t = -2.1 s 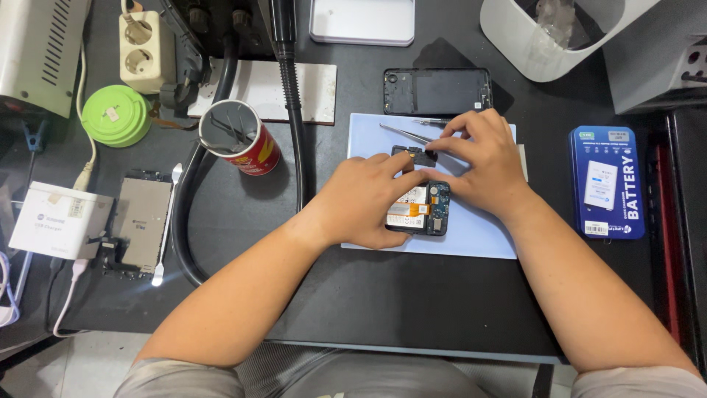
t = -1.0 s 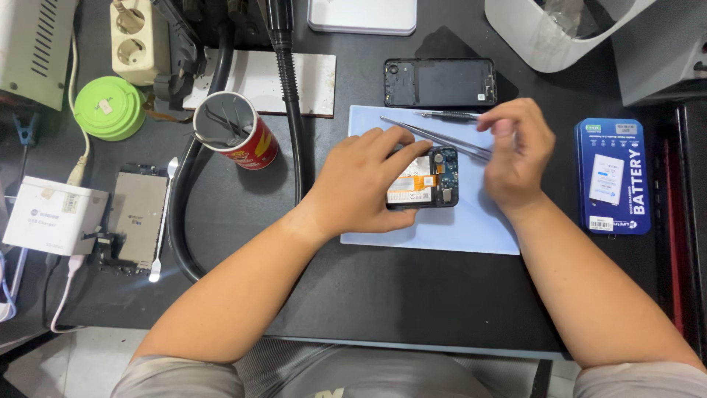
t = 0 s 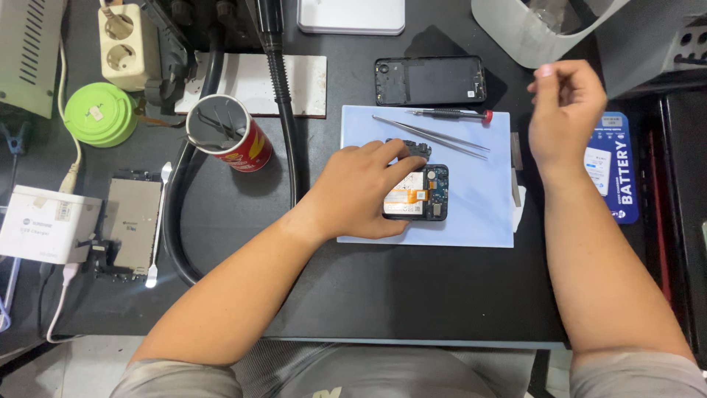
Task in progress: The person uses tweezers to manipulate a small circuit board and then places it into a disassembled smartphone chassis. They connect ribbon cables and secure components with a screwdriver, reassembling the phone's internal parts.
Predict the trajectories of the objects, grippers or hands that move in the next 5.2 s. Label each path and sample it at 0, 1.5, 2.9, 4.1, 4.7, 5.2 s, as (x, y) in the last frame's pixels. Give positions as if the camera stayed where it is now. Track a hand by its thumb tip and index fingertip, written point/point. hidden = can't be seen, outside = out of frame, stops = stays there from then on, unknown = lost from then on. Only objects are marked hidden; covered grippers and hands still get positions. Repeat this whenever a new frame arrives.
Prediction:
opened smartphone chassis with battery: (391, 192) (391, 201) (386, 200) (378, 189) stops
small black board cover: (413, 149) (410, 150) (454, 142) (422, 190) stops
left hand: (402, 218)/(421, 161) (403, 238)/(410, 181) (400, 234)/(411, 182) (391, 220)/(396, 168) (392, 218)/(397, 168) (392, 220)/(410, 178)
right hand: (538, 41)/(537, 53) (423, 167)/(429, 153) (473, 133)/(453, 128) (428, 206)/(422, 180) (427, 207)/(411, 169) (425, 208)/(417, 173)

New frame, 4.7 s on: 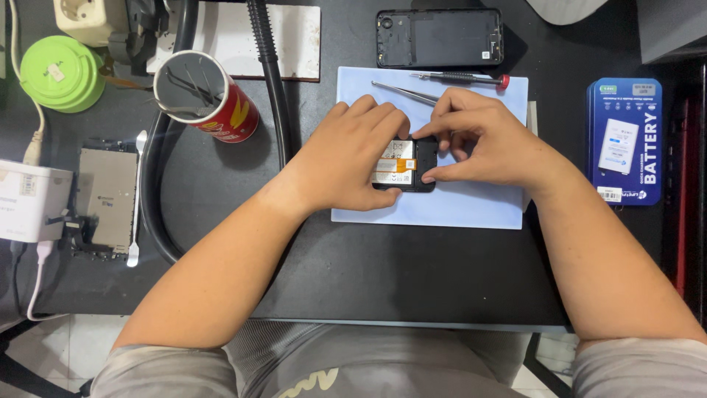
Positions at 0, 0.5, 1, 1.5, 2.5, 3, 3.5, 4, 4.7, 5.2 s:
red-capped precision screwdriver: (464, 77) (464, 77) (464, 77) (464, 77) (464, 77) (464, 77) (465, 76) (462, 77) (477, 60) (463, 111)
left hand: (392, 193)/(399, 139) (392, 195)/(413, 150) (393, 194)/(414, 151) (393, 196)/(416, 150) (390, 196)/(411, 144) (393, 195)/(423, 143) (399, 212)/(414, 185) (400, 204)/(415, 186) (414, 182)/(411, 165) (408, 103)/(400, 61)
right hand: (430, 182)/(414, 140) (427, 182)/(421, 145) (429, 181)/(430, 146) (431, 179)/(441, 145) (426, 182)/(430, 144) (435, 135)/(458, 120) (470, 77)/(479, 71) (465, 89)/(468, 77) (472, 76)/(485, 61) (466, 114)/(478, 98)

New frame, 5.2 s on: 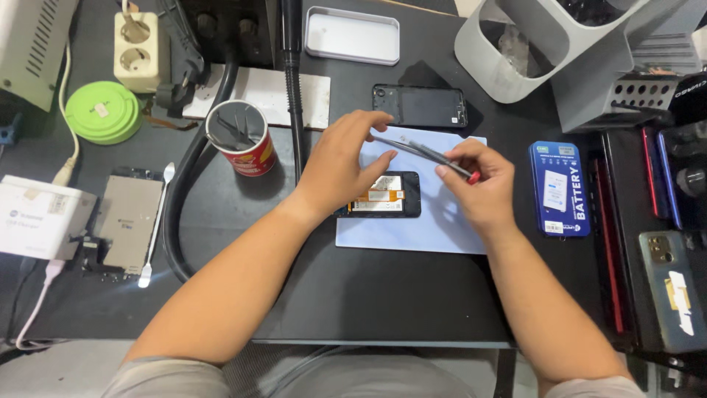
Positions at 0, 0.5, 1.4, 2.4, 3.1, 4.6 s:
red-capped precision screwdriver: (441, 159) (457, 153) (449, 156) (452, 168) (457, 166) (447, 162)
left hand: (393, 155)/(388, 122) (398, 180)/(395, 164) (400, 181)/(399, 176) (395, 183)/(391, 180) (400, 213)/(386, 165) (392, 230)/(387, 182)
right hand: (436, 167)/(445, 155) (455, 158)/(470, 137) (445, 161)/(481, 136) (443, 173)/(487, 157) (438, 175)/(490, 157) (434, 171)/(473, 148)

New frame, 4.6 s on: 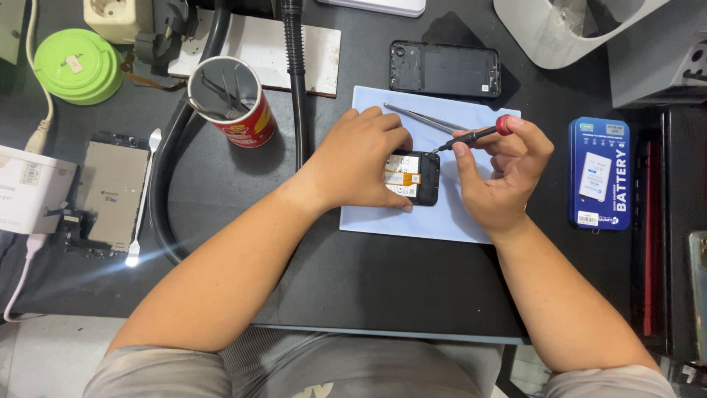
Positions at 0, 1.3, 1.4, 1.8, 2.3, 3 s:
red-capped precision screwdriver: (473, 136) (466, 139) (463, 135) stops
left hand: (404, 208)/(401, 155) (405, 208)/(421, 157) (404, 222)/(415, 185) (411, 222)/(415, 185) stops
right hand: (456, 146)/(505, 122) (453, 146)/(496, 123) (458, 146)/(497, 124) (451, 150)/(489, 126) stops

